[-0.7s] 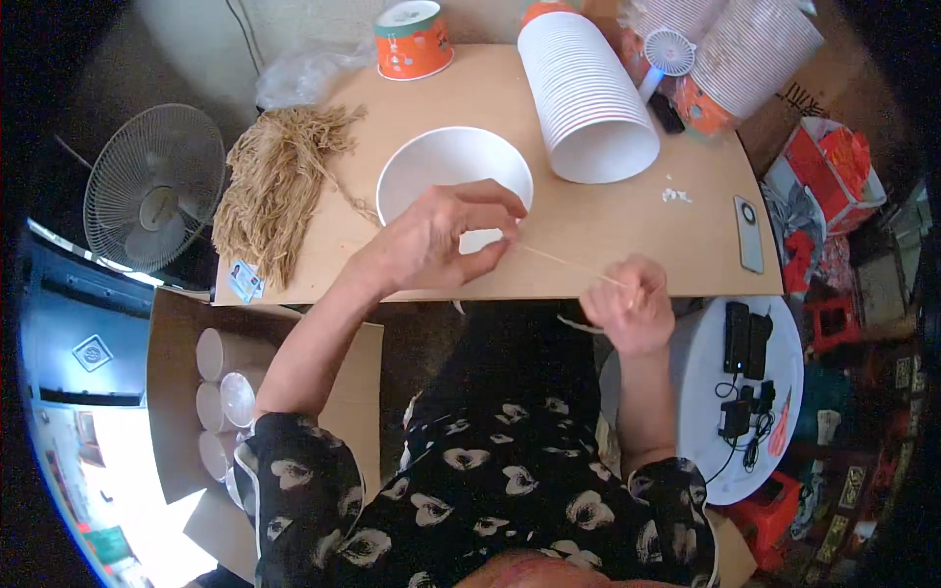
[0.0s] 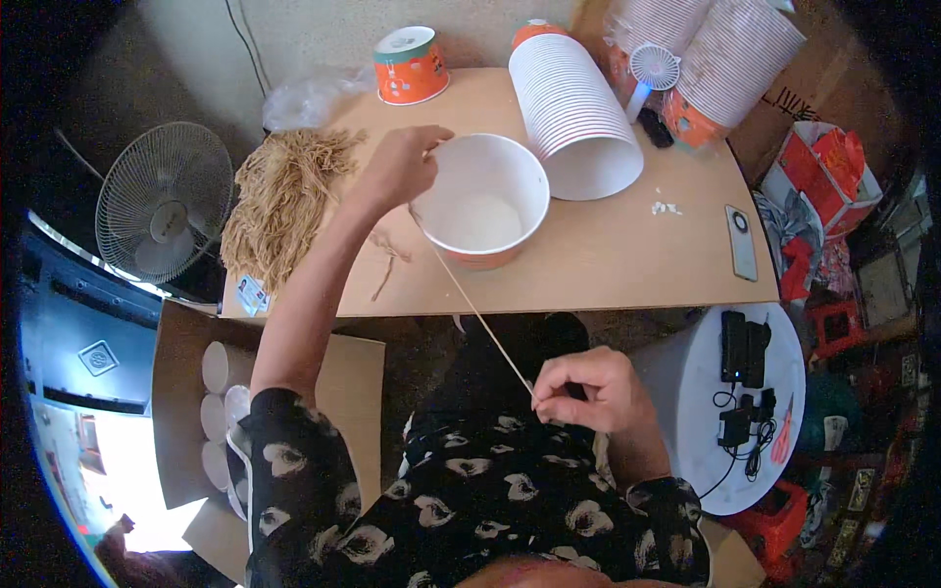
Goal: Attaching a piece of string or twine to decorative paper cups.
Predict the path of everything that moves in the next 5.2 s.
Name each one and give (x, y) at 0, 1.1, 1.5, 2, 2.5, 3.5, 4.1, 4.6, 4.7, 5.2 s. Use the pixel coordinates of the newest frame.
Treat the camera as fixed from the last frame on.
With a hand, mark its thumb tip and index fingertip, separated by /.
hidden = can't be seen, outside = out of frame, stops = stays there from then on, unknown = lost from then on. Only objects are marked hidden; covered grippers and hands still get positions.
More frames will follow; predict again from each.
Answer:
orange paper cup with white interior: (479, 200) (456, 190) (456, 190) (456, 190) (456, 190) (446, 210) (447, 207) (454, 202) (458, 199) (462, 197)
piece of tan twine: (473, 309) (449, 275) (441, 275) (452, 277) (438, 272) (391, 229) (396, 224) (398, 218) (404, 219) (395, 182)
left hand: (431, 161)/(445, 135) (475, 338)/(478, 331) (477, 336)/(477, 339) (489, 349)/(487, 349) (470, 347)/(469, 337) (438, 270)/(436, 264) (447, 263)/(445, 263) (454, 266)/(449, 257) (452, 273)/(445, 260) (377, 159)/(375, 148)
right hand: (542, 407)/(540, 401) (505, 331)/(503, 346) (505, 320)/(502, 331) (492, 333)/(513, 350) (482, 339)/(489, 343) (462, 268)/(463, 248) (468, 246)/(467, 234) (456, 244)/(456, 241) (460, 234)/(461, 230) (455, 233)/(456, 229)

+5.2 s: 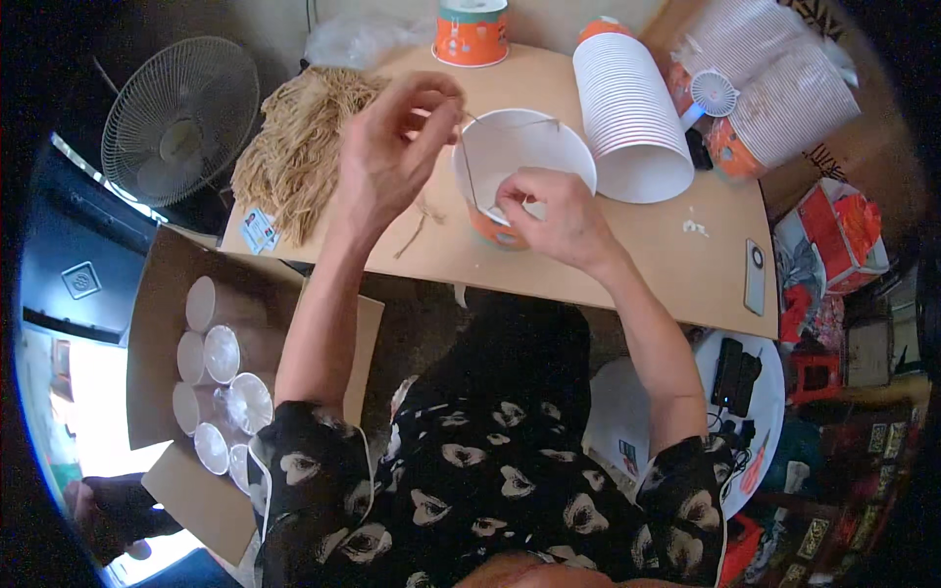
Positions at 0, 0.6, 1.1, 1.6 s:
orange paper cup with white interior: (522, 168) (540, 186) stops
piece of tan twine: (463, 135) (511, 162) (537, 162) (545, 173)
left hand: (457, 105)/(455, 94) (509, 146)/(517, 148) (523, 168)/(529, 163) (526, 189)/(529, 189)
right hand: (508, 202)/(509, 199) (536, 158)/(537, 149) (554, 162)/(548, 161) (568, 170)/(560, 170)

